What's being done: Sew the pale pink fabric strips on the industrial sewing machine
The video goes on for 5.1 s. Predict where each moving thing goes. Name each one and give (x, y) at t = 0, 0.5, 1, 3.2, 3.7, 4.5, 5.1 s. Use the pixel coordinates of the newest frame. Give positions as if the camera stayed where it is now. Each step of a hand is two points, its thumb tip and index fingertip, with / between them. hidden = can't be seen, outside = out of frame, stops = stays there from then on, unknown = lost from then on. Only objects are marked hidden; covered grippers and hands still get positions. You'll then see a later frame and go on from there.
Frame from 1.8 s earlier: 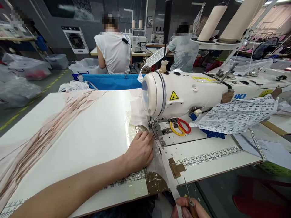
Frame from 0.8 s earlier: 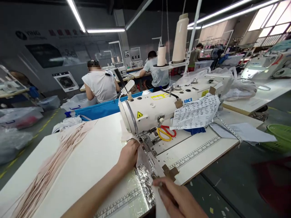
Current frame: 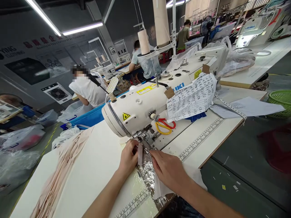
pale pink fabric piece: (157, 179) (157, 180) (158, 181) (165, 193) (160, 191) (153, 185) (150, 182)
wooden-handled awl: (152, 156) (152, 155) (151, 155) (179, 183) (171, 176) (160, 166) (157, 161)
left hand: (140, 145)/(140, 148) (141, 145)/(141, 147) (141, 144)/(140, 148) (135, 155)/(143, 146) (135, 153)/(144, 146) (136, 153)/(143, 148) (139, 153)/(142, 146)
right hand: (155, 158)/(150, 155) (155, 158)/(150, 154) (155, 158)/(151, 154) (170, 185)/(166, 181) (165, 180)/(161, 174) (156, 168)/(152, 166) (154, 164)/(150, 161)

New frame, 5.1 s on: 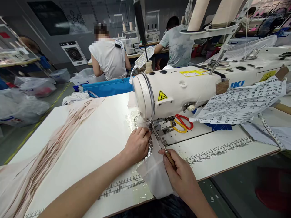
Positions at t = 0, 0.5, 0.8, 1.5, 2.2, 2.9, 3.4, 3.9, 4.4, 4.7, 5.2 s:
pale pink fabric piece: (154, 170) (145, 170) (153, 172) (149, 156) (149, 155) (148, 153) (152, 160) (163, 178) (165, 175) stops
wooden-handled awl: (167, 154) (147, 187) (171, 175) (161, 144) (161, 144) (160, 143) (165, 153) (190, 196) (187, 187) (184, 180) (178, 173)
left hand: (147, 139)/(152, 133) (151, 137)/(151, 137) (149, 129)/(149, 134) (149, 129)/(148, 134) (150, 131)/(150, 133) (145, 133)/(147, 134) (149, 136)/(155, 138) (150, 145)/(155, 137) (150, 148)/(155, 137) (151, 148)/(155, 136) (154, 152)/(157, 139)
right hand: (164, 156)/(158, 151) (154, 192)/(141, 180) (169, 178)/(159, 171) (165, 148)/(161, 143) (164, 147)/(160, 142) (164, 148)/(161, 143) (172, 159)/(166, 151) (199, 203)/(184, 190) (197, 193)/(182, 181) (193, 188)/(180, 177) (187, 180)/(175, 169)

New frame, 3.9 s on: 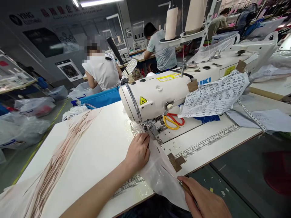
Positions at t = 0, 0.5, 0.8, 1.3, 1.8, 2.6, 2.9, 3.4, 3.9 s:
pale pink fabric piece: (159, 173) (161, 170) (160, 170) (161, 169) (159, 167) (150, 158) (152, 157) (148, 143) (138, 135)
wooden-handled awl: (182, 184) (180, 177) (177, 171) (172, 166) (166, 162) (159, 159) (159, 159) (174, 156) (174, 157)
left hand: (146, 145)/(151, 137) (146, 148)/(150, 137) (147, 148)/(150, 137) (150, 151)/(152, 139) (151, 152)/(153, 141) (143, 141)/(148, 135) (151, 149)/(152, 140) (153, 150)/(152, 140) (152, 153)/(152, 141)
right hand: (190, 188)/(176, 180) (188, 181)/(176, 172) (185, 176)/(174, 169) (179, 170)/(169, 163) (173, 167)/(164, 160) (164, 164)/(157, 157) (164, 164)/(157, 158) (174, 160)/(169, 155) (173, 160)/(169, 156)

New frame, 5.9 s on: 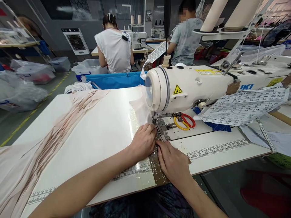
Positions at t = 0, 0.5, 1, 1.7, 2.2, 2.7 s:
pale pink fabric piece: (142, 113) (142, 110) (142, 112) (142, 112) (144, 113) (151, 120)
wooden-handled awl: (161, 143) (161, 139) (186, 202) outside outside outside
narrow pale pink elastic band: (174, 165) (174, 165) (174, 165) (172, 166) (171, 169) (182, 185)
left hand: (154, 137)/(157, 131) (150, 132)/(155, 126) (150, 132)/(154, 127) (150, 132)/(154, 128) (150, 132)/(153, 127) outside
right hand: (160, 147)/(157, 142) (163, 149)/(157, 141) (187, 199)/(182, 205) outside outside outside

